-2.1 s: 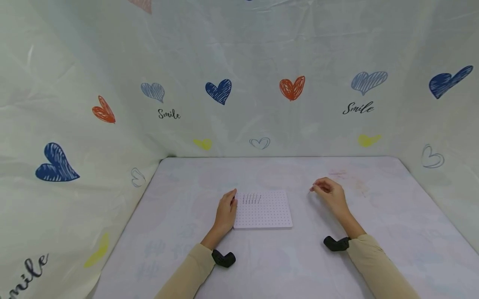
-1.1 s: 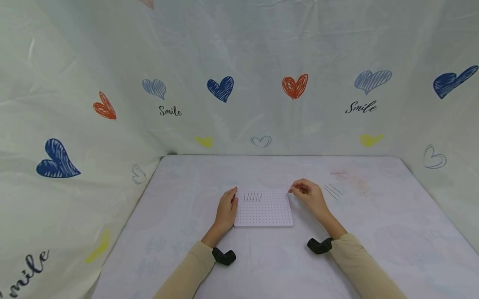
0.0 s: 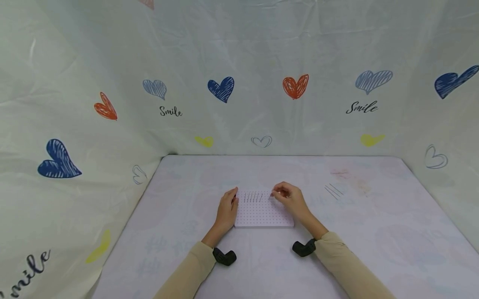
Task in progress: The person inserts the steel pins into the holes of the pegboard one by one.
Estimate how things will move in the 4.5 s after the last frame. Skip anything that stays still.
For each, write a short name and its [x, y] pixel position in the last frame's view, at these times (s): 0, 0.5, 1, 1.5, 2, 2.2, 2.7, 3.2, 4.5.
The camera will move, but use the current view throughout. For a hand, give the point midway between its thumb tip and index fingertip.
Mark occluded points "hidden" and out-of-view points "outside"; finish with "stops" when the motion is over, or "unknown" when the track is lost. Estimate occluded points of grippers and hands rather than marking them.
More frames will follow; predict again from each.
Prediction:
right hand: [271, 194] [266, 194] [265, 196] [263, 197] [262, 198] [261, 199] [263, 199] [270, 197] [302, 190]

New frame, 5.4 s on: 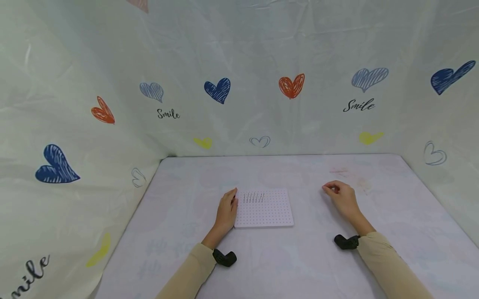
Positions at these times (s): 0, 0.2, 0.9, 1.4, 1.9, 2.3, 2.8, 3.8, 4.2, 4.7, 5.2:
right hand: [324, 188] [329, 188] [332, 190] [332, 193] [331, 193] [332, 194] [332, 193] [333, 194] [332, 194] [331, 194] [334, 191]

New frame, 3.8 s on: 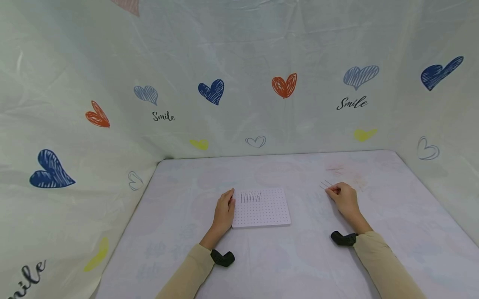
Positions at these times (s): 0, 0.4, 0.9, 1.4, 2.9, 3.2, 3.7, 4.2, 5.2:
thin steel pin: [323, 189] [323, 189] [324, 188] [326, 187] [326, 189] [324, 190] [319, 189] [319, 188] [306, 187]
right hand: [329, 192] [328, 192] [327, 191] [330, 188] [330, 186] [329, 187] [325, 185] [322, 184] [308, 184]

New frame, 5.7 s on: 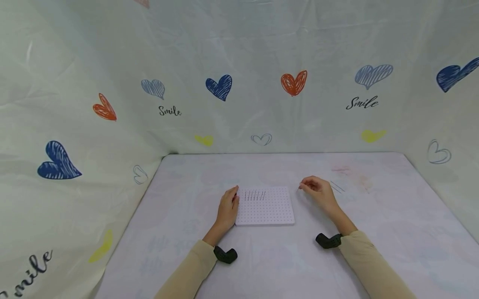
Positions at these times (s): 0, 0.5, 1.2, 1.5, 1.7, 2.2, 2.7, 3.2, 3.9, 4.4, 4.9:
thin steel pin: [299, 189] [284, 193] [269, 195] stops
right hand: [300, 187] [285, 190] [270, 193] [268, 194] [267, 195] [266, 196] [265, 197] [271, 195] [292, 189] [307, 185] [322, 183]

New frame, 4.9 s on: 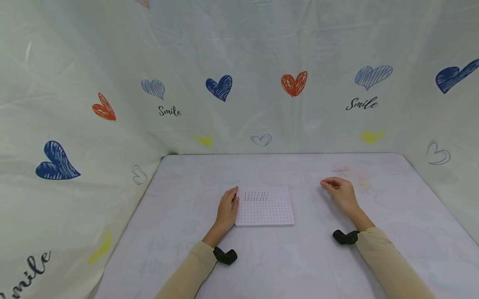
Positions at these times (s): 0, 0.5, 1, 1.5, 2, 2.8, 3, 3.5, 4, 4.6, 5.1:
right hand: [321, 183] [334, 182] [335, 185] [334, 187] stops

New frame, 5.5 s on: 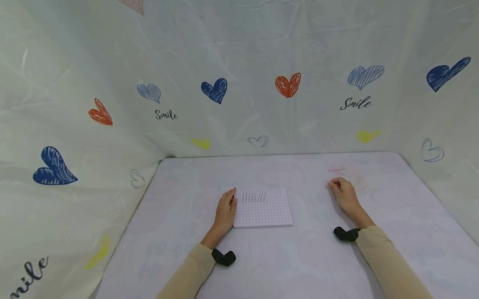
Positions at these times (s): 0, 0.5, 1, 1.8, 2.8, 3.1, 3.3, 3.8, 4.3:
thin steel pin: [328, 184] [328, 183] [328, 185] [317, 189] [291, 193] [282, 195] [279, 196] [270, 196] [268, 198]
right hand: [331, 184] [331, 181] [332, 181] [322, 184] [296, 188] [287, 190] [282, 191] [272, 193] [269, 194]

